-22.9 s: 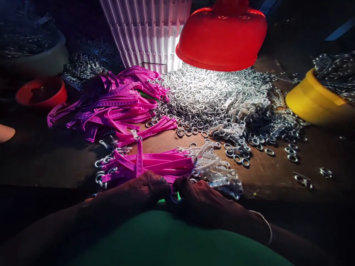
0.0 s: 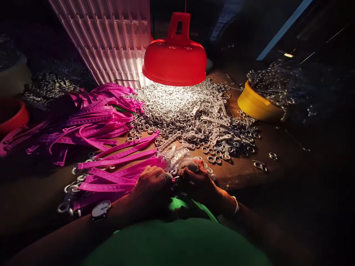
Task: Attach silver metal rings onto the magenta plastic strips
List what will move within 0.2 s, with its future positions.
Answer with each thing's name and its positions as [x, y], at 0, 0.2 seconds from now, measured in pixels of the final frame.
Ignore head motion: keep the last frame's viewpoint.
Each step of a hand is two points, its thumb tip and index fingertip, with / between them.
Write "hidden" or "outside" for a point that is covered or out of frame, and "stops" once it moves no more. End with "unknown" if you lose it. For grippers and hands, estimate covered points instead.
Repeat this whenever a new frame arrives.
left hand: [169, 188]/[169, 183] [173, 178]/[174, 179]
right hand: [181, 181]/[182, 180] [179, 167]/[181, 168]

